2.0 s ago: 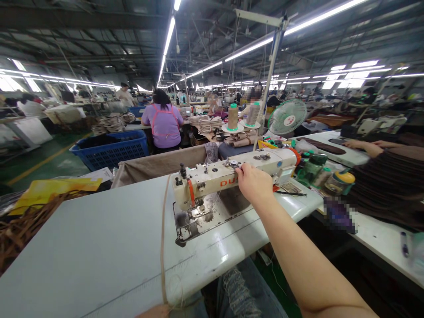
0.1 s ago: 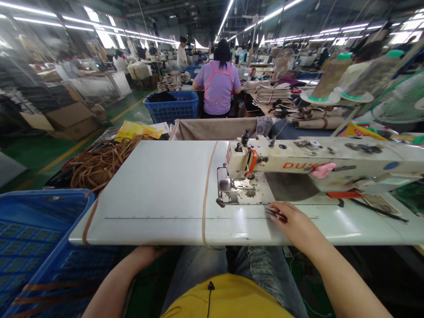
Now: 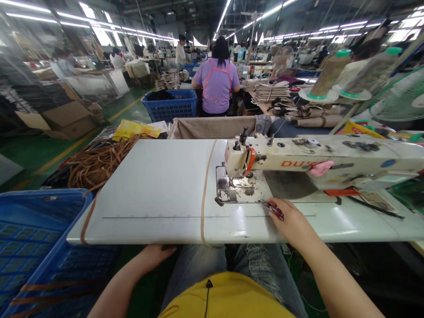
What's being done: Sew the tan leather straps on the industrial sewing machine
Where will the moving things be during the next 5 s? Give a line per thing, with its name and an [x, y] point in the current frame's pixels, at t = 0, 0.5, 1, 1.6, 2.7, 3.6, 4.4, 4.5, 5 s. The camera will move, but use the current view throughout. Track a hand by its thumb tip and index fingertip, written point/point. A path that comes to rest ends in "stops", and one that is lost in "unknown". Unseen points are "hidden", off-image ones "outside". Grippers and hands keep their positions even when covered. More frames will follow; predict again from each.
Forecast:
tan leather strap: [203, 201] [207, 210] [212, 213] [224, 206] [230, 195] [233, 208] [235, 211] stops
pink thread snips: [274, 209] [259, 212] [272, 206] stops
left hand: [173, 249]/[173, 237] [214, 260]/[218, 256] [220, 253]/[223, 243] [234, 221]/[233, 217] [235, 242]/[238, 217] [226, 195]/[221, 179] [226, 195]/[229, 185] stops
right hand: [272, 210]/[267, 201] [258, 214]/[252, 204] [236, 242]/[225, 236] [233, 258]/[235, 262] [237, 218]/[229, 209] [234, 204]/[229, 197] [234, 201]/[231, 193] stops

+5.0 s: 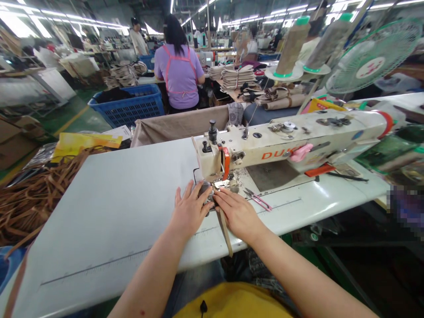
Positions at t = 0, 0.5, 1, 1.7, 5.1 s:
left hand: [208, 201]/[211, 189] [208, 200]/[210, 188] [208, 200]/[211, 188] [207, 200]/[208, 185] [196, 148]/[191, 151]
right hand: [218, 207]/[212, 197] [218, 207]/[212, 196] [218, 207]/[212, 195] [217, 208]/[212, 196] [221, 215]/[216, 206]

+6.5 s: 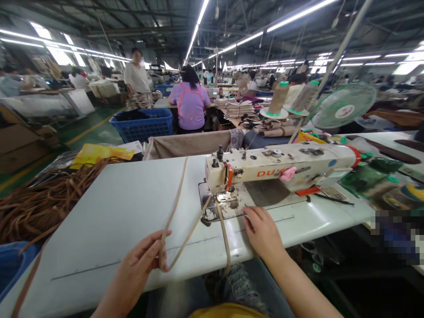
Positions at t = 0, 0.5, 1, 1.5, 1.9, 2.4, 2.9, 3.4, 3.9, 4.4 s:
tan leather strap: [182, 246] [178, 270] [171, 293] [170, 297] [169, 297] [177, 297] [181, 300] [186, 301] [180, 302] [219, 215]
pink thread snips: [248, 221] [252, 214] [196, 249] [194, 241] [196, 237] [189, 246] [187, 247] [187, 244] [198, 236] [218, 232]
left hand: [159, 241]/[169, 234] [168, 243]/[173, 235] [175, 252]/[177, 252] [176, 257]/[178, 242] [175, 257]/[179, 243] [171, 253]/[173, 246] [176, 256]/[179, 241] [181, 260]/[185, 247] [177, 262]/[182, 246] [95, 196]/[57, 168]
right hand: [247, 217]/[241, 210] [254, 218]/[252, 216] [193, 253]/[201, 259] [189, 245]/[196, 251] [191, 238]/[197, 247] [187, 246]/[193, 255] [187, 247]/[192, 257] [187, 246]/[193, 254] [198, 237]/[202, 247] [219, 234]/[225, 245]

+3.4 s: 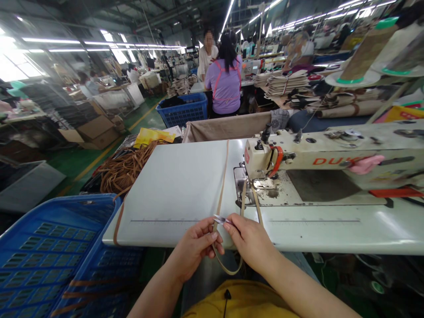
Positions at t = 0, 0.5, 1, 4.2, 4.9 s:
tan leather strap: [224, 267] [219, 266] [258, 201] [266, 233] [266, 224]
pink thread snips: [224, 221] [235, 216] [256, 217] [327, 173] [327, 173]
left hand: [221, 233]/[223, 223] [217, 234]/[219, 222] [156, 166]/[132, 142] unknown
right hand: [225, 222]/[229, 231] [235, 217]/[239, 227] [258, 219]/[263, 231] [258, 211]/[253, 203] [260, 211]/[254, 202]

